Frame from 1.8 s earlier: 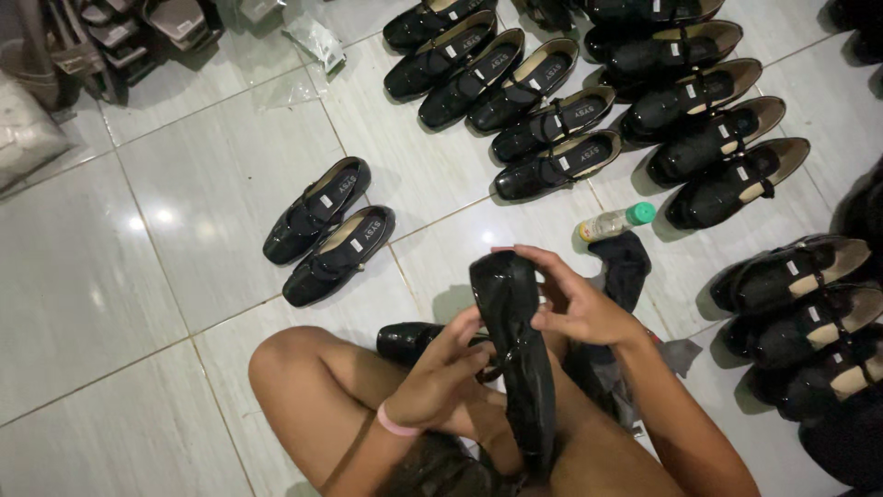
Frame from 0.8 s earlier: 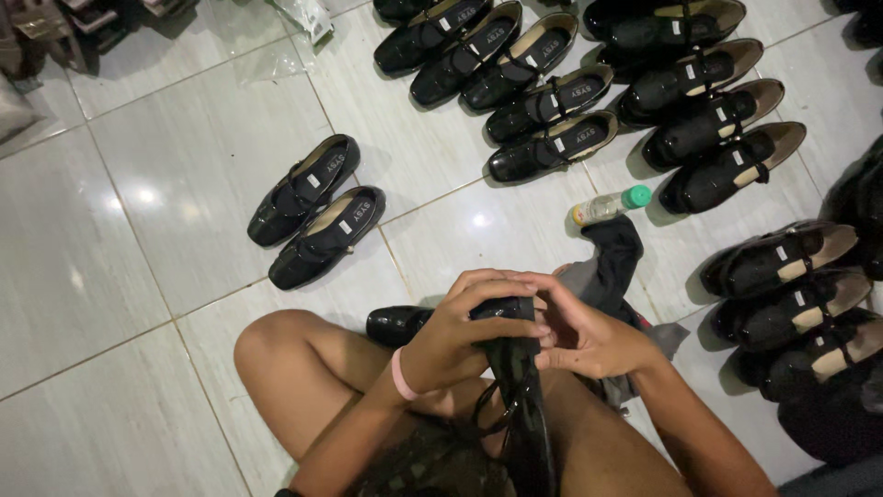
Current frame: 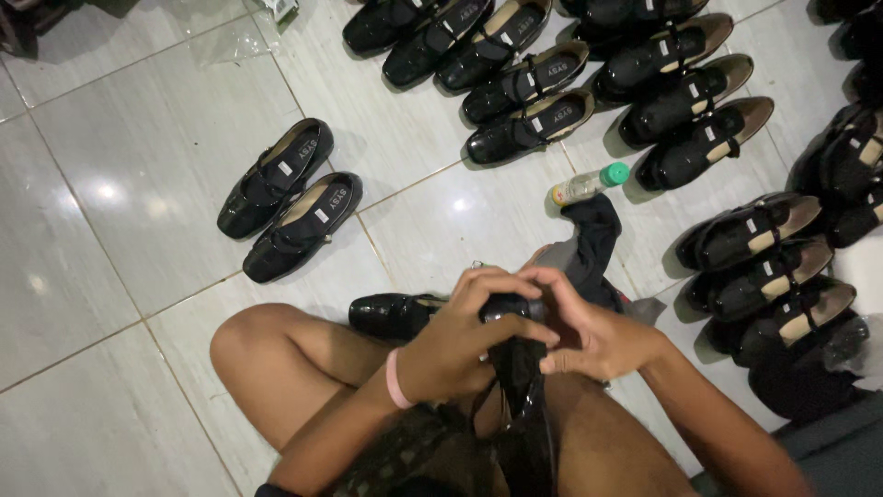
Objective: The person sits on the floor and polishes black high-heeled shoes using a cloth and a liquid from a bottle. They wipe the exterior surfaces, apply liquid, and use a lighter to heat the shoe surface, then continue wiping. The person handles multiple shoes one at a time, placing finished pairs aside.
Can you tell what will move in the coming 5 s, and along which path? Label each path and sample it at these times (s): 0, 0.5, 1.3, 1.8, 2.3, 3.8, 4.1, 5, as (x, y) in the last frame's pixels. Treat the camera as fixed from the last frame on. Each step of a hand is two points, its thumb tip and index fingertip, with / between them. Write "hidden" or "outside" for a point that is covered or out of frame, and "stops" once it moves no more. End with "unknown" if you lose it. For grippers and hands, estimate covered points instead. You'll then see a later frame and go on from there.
black patent strap shoe: (520, 387) (512, 377) (427, 298) (424, 228) (400, 258) (356, 257) (359, 267) (365, 283)
black patent strap shoe: (397, 315) (397, 315) (397, 315) (397, 315) (397, 315) (333, 314) (342, 328) (233, 418)
left hand: (506, 361)/(544, 342) (517, 355)/(541, 323) (352, 308)/(356, 279) (433, 321)/(419, 294) (402, 310)/(419, 276) (347, 282)/(354, 266) (333, 294)/(342, 282) (248, 355)/(234, 358)
right hand: (538, 370)/(519, 279) (535, 358)/(514, 258) (539, 248)/(521, 232) (458, 285)/(461, 254) (450, 264)/(440, 248) (527, 275)/(525, 263) (519, 279)/(513, 267) (441, 298)/(386, 270)

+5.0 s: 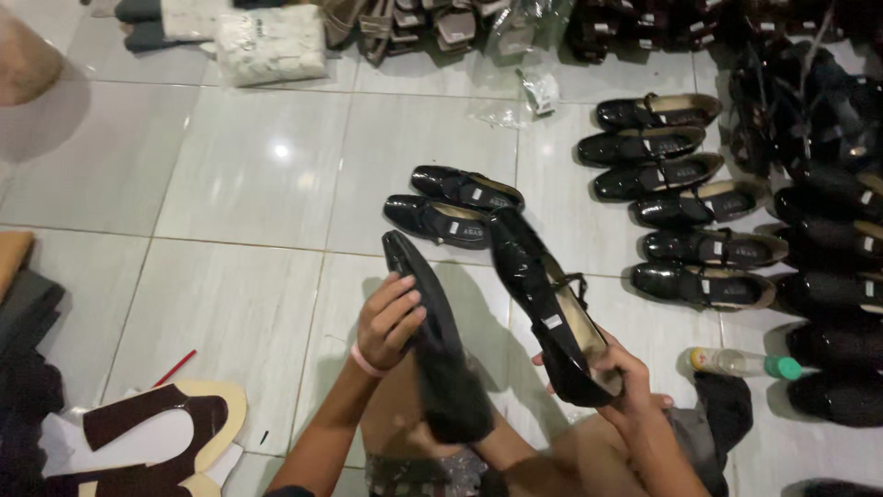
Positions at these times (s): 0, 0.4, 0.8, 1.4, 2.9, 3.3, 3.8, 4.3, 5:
black patent strap shoe: (549, 309) (552, 303) (587, 325) (570, 337) (284, 313) stops
black patent strap shoe: (439, 338) (437, 356) (484, 393) (442, 379) (236, 346) stops
black patent strap shoe: (439, 221) (439, 221) (439, 221) (439, 221) (438, 230) (447, 270) (510, 307) (532, 309) (543, 316)
left hand: (426, 313)/(426, 307) (444, 315)/(440, 320) (499, 343)/(494, 352) (440, 337)/(453, 334) (360, 332)/(348, 319) (454, 277)/(465, 261) (516, 310)/(560, 272) (556, 327)/(581, 278) (556, 339)/(590, 290)
right hand: (600, 356)/(551, 314) (606, 340)/(539, 322) (647, 370)/(561, 325) (610, 393)/(578, 351) (486, 259)/(477, 249) (520, 386)/(490, 366) (553, 406)/(571, 372) (568, 410)/(582, 370) (558, 418)/(563, 382)

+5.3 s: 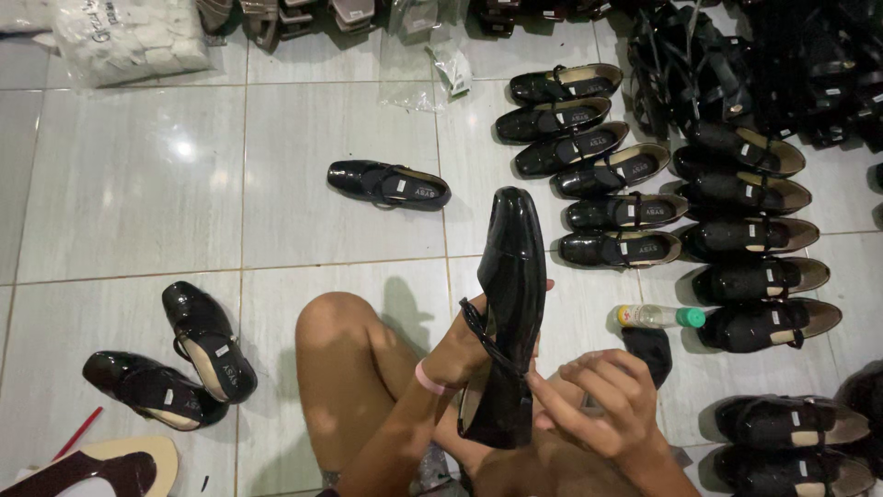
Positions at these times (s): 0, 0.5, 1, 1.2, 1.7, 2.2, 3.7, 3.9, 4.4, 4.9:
black patent strap shoe: (506, 318) (525, 282) (556, 295) (552, 295) (532, 296) (403, 262) stops
black patent strap shoe: (389, 185) (389, 185) (389, 185) (389, 185) (389, 185) (389, 185) (579, 298) (561, 293) (571, 307) (568, 324)
left hand: (522, 337)/(543, 285) (526, 338)/(510, 270) (535, 347)/(516, 271) (534, 346)/(511, 271) (527, 340)/(492, 270) (414, 273)/(391, 268) (516, 319)/(502, 239) (534, 278)/(508, 204) (523, 284)/(515, 224) (501, 293)/(509, 216)
right hand: (529, 415)/(530, 383) (572, 353)/(570, 311) (580, 333)/(530, 322) (578, 333)/(532, 324) (575, 333)/(525, 332) (496, 338)/(485, 325) (653, 356)/(579, 358) (630, 353)/(569, 380) (659, 363)/(596, 352) (693, 373)/(591, 352)

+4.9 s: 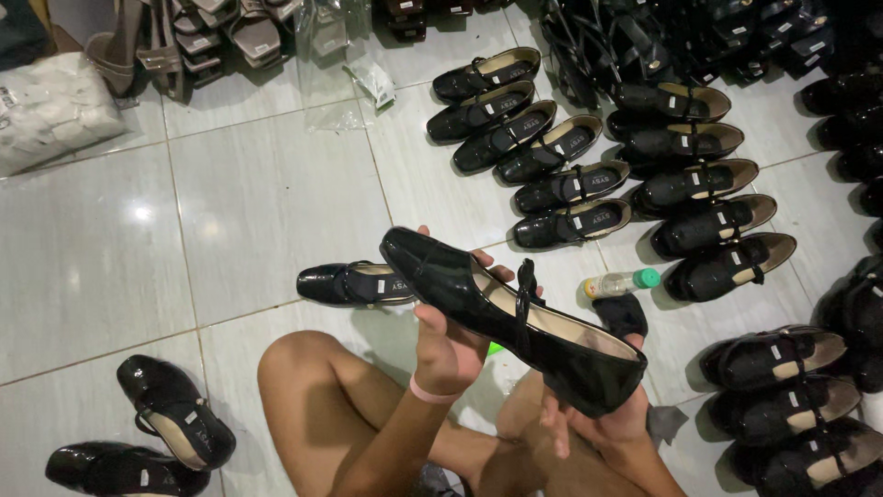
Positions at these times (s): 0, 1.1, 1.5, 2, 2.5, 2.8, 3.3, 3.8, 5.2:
black patent strap shoe: (510, 320) (523, 342) (561, 368) (511, 348) (512, 362) (511, 364) (493, 349) (489, 352) (499, 323)
green lighter: (494, 348) (494, 348) (494, 348) hidden hidden hidden hidden hidden (541, 359)
left hand: (417, 313)/(425, 228) (445, 376)/(443, 341) (386, 348)/(437, 308) (533, 365)/(511, 311) (517, 384)/(503, 333) (520, 385)/(503, 331) (499, 368)/(493, 331) (497, 356)/(490, 319) (527, 357)/(530, 335)
right hand: (642, 341)/(544, 340) (675, 323)/(601, 320) (649, 301)/(611, 303) (539, 343)/(527, 290) (538, 422)/(527, 332) (538, 423)/(525, 333) (515, 336)/(510, 309) (497, 339)/(491, 324) (556, 342)/(531, 354)

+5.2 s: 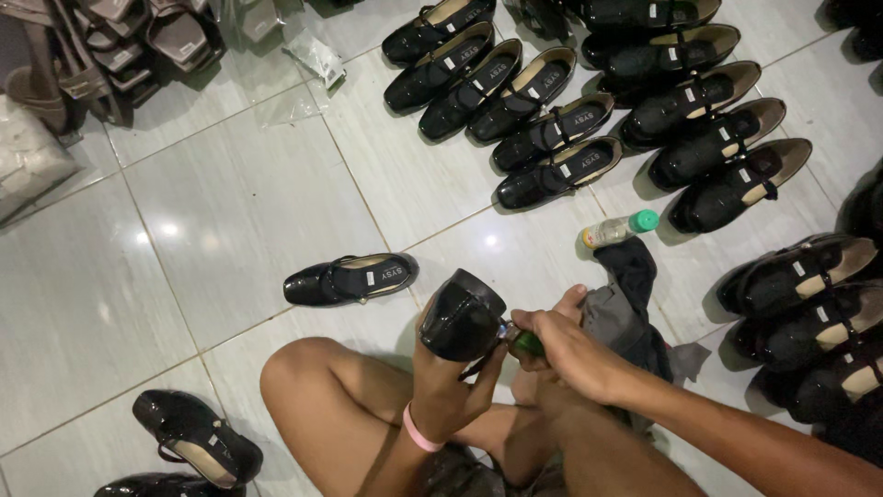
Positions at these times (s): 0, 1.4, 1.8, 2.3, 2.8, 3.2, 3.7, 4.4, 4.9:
black patent strap shoe: (462, 320) (446, 325) (468, 332) (466, 341) (497, 372) (508, 396) (528, 414) (556, 423) (549, 427)
green lighter: (523, 340) (510, 358) (512, 329) (514, 305) (521, 304) (531, 304) stops
left hand: (501, 346)/(499, 326) (487, 362)/(481, 343) (493, 362)/(494, 339) (460, 353)/(443, 292) (466, 382)/(469, 319) (507, 388)/(452, 343) (549, 399)/(547, 364) (561, 405)/(559, 371) (563, 429)/(547, 375)
right hand: (540, 316)/(518, 329) (520, 331)/(517, 369) (526, 333)/(524, 358) (510, 318)/(517, 298) (523, 352)/(497, 320) (532, 378)/(526, 373) (558, 412)/(546, 372) (588, 422)/(594, 381) (584, 432)/(572, 391)

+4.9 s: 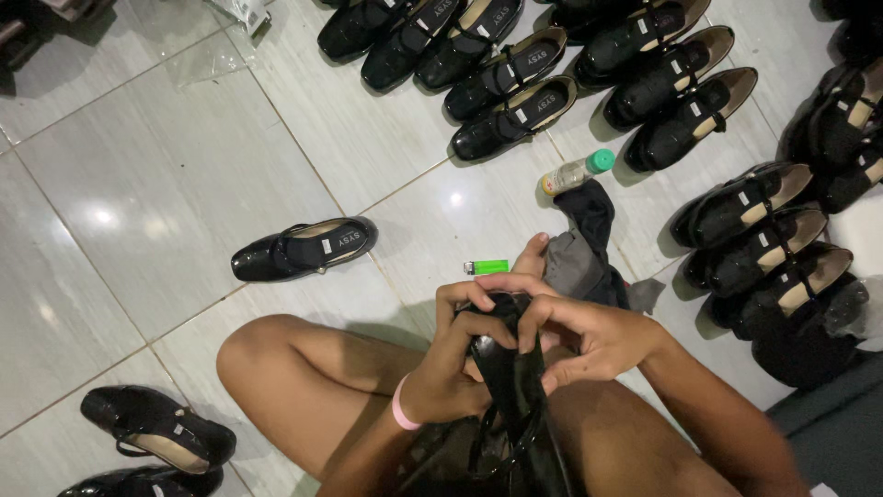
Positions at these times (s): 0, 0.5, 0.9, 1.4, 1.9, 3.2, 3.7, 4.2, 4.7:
black patent strap shoe: (513, 391) (530, 396) (527, 396) (518, 404) (514, 400) (477, 339) (384, 236) (306, 150) (241, 179)
left hand: (528, 389)/(508, 339) (545, 402)/(521, 367) (545, 393)/(517, 361) (526, 414)/(501, 360) (537, 407)/(495, 366) (463, 383)/(458, 358) (363, 344)/(364, 318) (288, 236)/(291, 237) (343, 241)/(329, 226)
right hand: (548, 391)/(535, 351) (557, 420)/(543, 351) (554, 416)/(526, 344) (557, 427)/(499, 330) (546, 433)/(547, 365) (515, 338)/(494, 286) unknown

